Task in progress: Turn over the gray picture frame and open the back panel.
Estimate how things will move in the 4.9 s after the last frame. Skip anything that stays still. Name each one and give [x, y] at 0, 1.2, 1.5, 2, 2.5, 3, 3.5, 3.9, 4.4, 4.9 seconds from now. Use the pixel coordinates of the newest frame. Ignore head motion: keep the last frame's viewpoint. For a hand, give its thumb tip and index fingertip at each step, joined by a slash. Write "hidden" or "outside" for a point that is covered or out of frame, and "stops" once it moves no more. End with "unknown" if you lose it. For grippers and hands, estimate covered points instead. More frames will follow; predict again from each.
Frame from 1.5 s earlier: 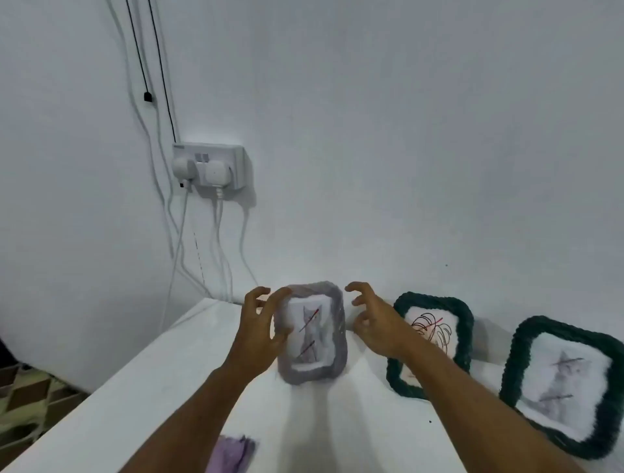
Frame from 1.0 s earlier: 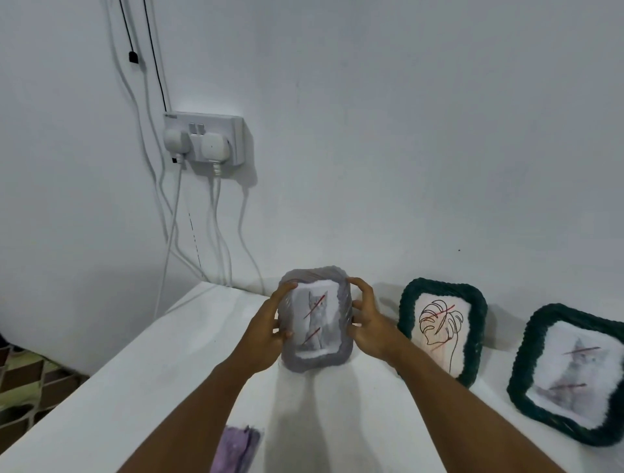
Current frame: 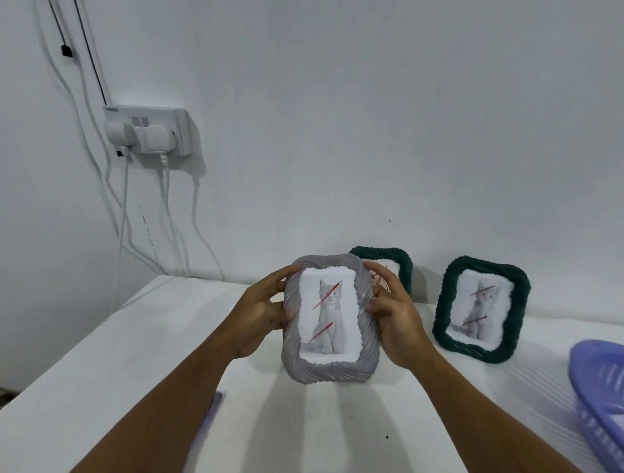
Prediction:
gray picture frame: [330, 319] [433, 417] [387, 446] [377, 454] stops
brown cardboard back panel: hidden [423, 420] [386, 449] [377, 455] stops
left hand: [293, 318]/[303, 271] [405, 380]/[411, 366] [376, 425]/[369, 392] [359, 424]/[353, 404] [355, 415]/[352, 387] [357, 417]/[350, 378] [352, 425]/[350, 384] outside outside outside
right hand: [369, 312]/[359, 267] [431, 352]/[430, 340] [428, 420]/[427, 399] [403, 417]/[403, 394] [403, 414]/[394, 387] [404, 412]/[395, 382] [417, 421]/[406, 395] outside outside outside

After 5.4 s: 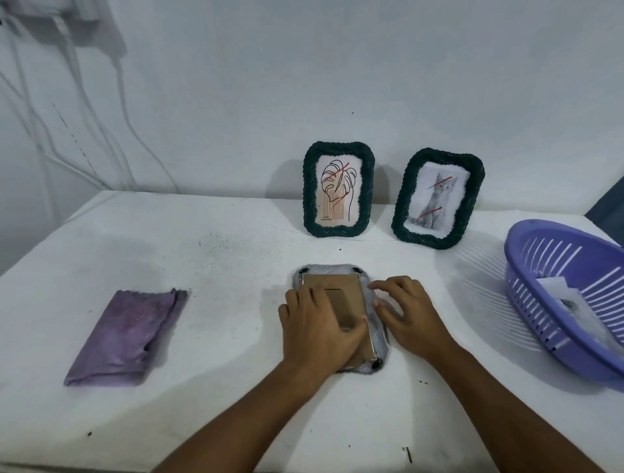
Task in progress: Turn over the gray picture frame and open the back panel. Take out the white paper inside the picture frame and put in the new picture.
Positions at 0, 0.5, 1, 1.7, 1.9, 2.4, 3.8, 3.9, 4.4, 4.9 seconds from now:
brown cardboard back panel: [336, 318] [337, 318] [337, 315] [243, 308] [233, 316] [230, 319] stops
cat picture print: hidden hidden hidden [336, 316] [336, 316] [336, 316] [336, 317] [336, 317] [338, 314] [352, 291]
left hand: [364, 316]/[323, 297] [358, 317]/[318, 315] [357, 312]/[315, 299] [264, 305]/[227, 304] [254, 312]/[216, 314] [251, 308]/[206, 309] [322, 299]/[306, 283] [323, 297]/[307, 283] [321, 296]/[310, 280] [334, 274]/[333, 255]
right hand: [378, 302]/[371, 288] [377, 302]/[368, 290] [378, 302]/[367, 285] [380, 303]/[363, 292] [379, 303]/[362, 293] [378, 301]/[366, 290] [342, 306]/[359, 283] [342, 305]/[359, 282] [344, 306]/[360, 283] [371, 284]/[374, 261]

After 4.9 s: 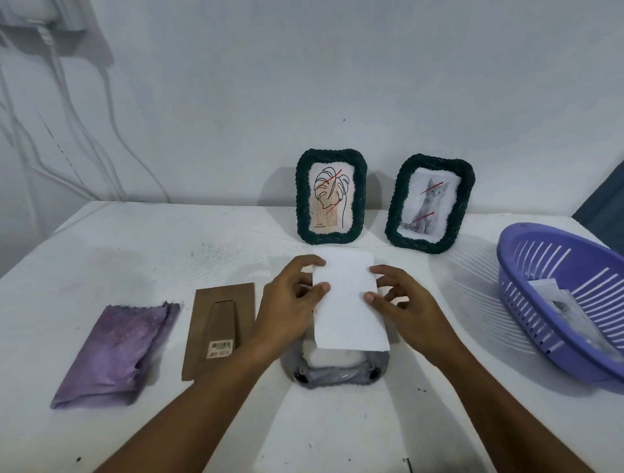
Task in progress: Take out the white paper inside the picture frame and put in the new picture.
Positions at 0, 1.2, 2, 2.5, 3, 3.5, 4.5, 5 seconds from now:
cat picture print: [348, 299] [497, 318] [496, 326] stops
rose picture print: [569, 312] hidden [565, 319] [560, 320] [604, 270] [494, 232] [331, 326] [333, 325]
left hand: [329, 283]/[328, 264] [482, 319]/[480, 293] [533, 280]/[522, 263] [534, 281]/[521, 263] [561, 243]/[565, 233] [456, 226]/[464, 203] [312, 310]/[309, 294] [317, 310]/[313, 299]
right hand: [366, 292]/[370, 268] [519, 276]/[514, 252] [544, 323]/[562, 302] [565, 314]/[580, 284] [581, 242]/[575, 232] [501, 226]/[501, 208] [347, 311]/[344, 288] [346, 313]/[344, 288]

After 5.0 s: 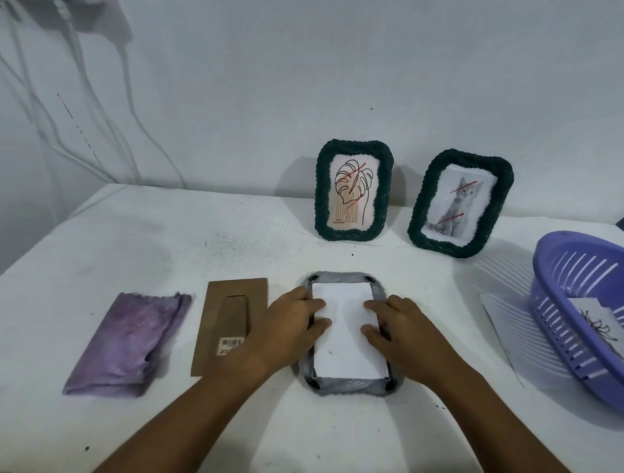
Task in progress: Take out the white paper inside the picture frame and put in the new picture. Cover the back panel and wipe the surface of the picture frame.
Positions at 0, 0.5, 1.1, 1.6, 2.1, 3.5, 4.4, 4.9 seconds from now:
brown cardboard back panel: [231, 326] [231, 326] [231, 326] [231, 326] [234, 325] [349, 330] stops
left hand: [331, 313]/[328, 300] [328, 313]/[323, 302] [329, 313]/[328, 293] [320, 308]/[313, 304] [256, 336]/[217, 332] [366, 327]/[329, 315] [371, 334]/[331, 327] [369, 334]/[330, 325]
right hand: [362, 318]/[361, 291] [361, 317]/[361, 291] [370, 302]/[368, 276] [379, 301]/[377, 280] [383, 303]/[379, 284] [393, 305]/[380, 289] [391, 305]/[381, 288] [384, 310]/[381, 287]

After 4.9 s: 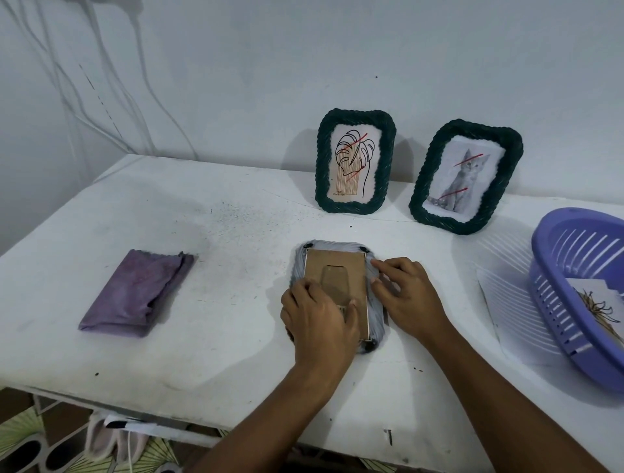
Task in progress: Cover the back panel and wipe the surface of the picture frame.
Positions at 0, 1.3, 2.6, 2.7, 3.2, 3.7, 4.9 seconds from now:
left hand: [354, 298]/[319, 289] [323, 269]/[313, 274] [315, 256]/[312, 232] [315, 256]/[313, 233] [315, 258]/[316, 237] [315, 256]/[315, 241] [308, 329]/[307, 325]
right hand: [374, 278]/[373, 257] [369, 318]/[369, 272] [353, 259]/[361, 236] [352, 258]/[362, 236] [353, 261]/[359, 239] [354, 262]/[358, 245] [364, 336]/[365, 328]

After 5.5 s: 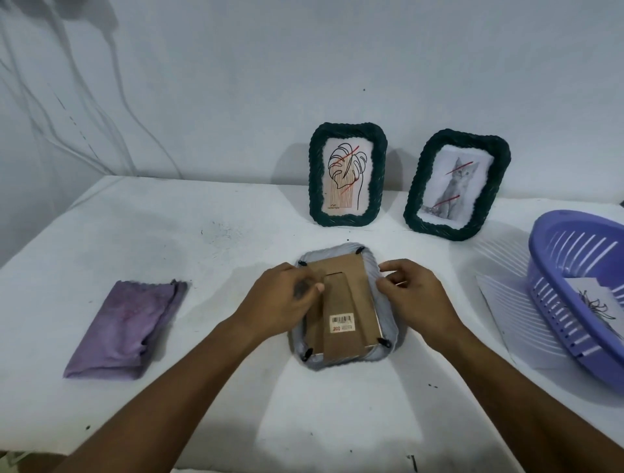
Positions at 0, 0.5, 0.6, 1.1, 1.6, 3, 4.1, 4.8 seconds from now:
gray picture frame: [342, 306] [297, 289] [285, 287] [311, 302] [321, 304] [313, 316] [318, 304] [315, 303]
brown cardboard back panel: [340, 307] [290, 292] [278, 303] hidden hidden hidden hidden hidden
rose picture print: hidden hidden hidden [312, 297] [321, 299] [315, 316] [317, 300] [315, 299]
purple cloth: [127, 329] [127, 329] [127, 329] [127, 329] [127, 329] [290, 263] [328, 271] [329, 264]
left hand: [323, 283]/[323, 276] [298, 228]/[297, 240] [279, 232]/[286, 248] [273, 265]/[275, 289] [242, 270]/[236, 265] [291, 224]/[295, 202] [284, 292]/[287, 264] [283, 294]/[288, 265]
right hand: [378, 276]/[376, 266] [337, 250]/[324, 236] [335, 262]/[330, 245] [355, 282]/[350, 260] [354, 277]/[352, 260] [305, 252]/[300, 241] [314, 280]/[320, 259] [320, 275]/[325, 268]

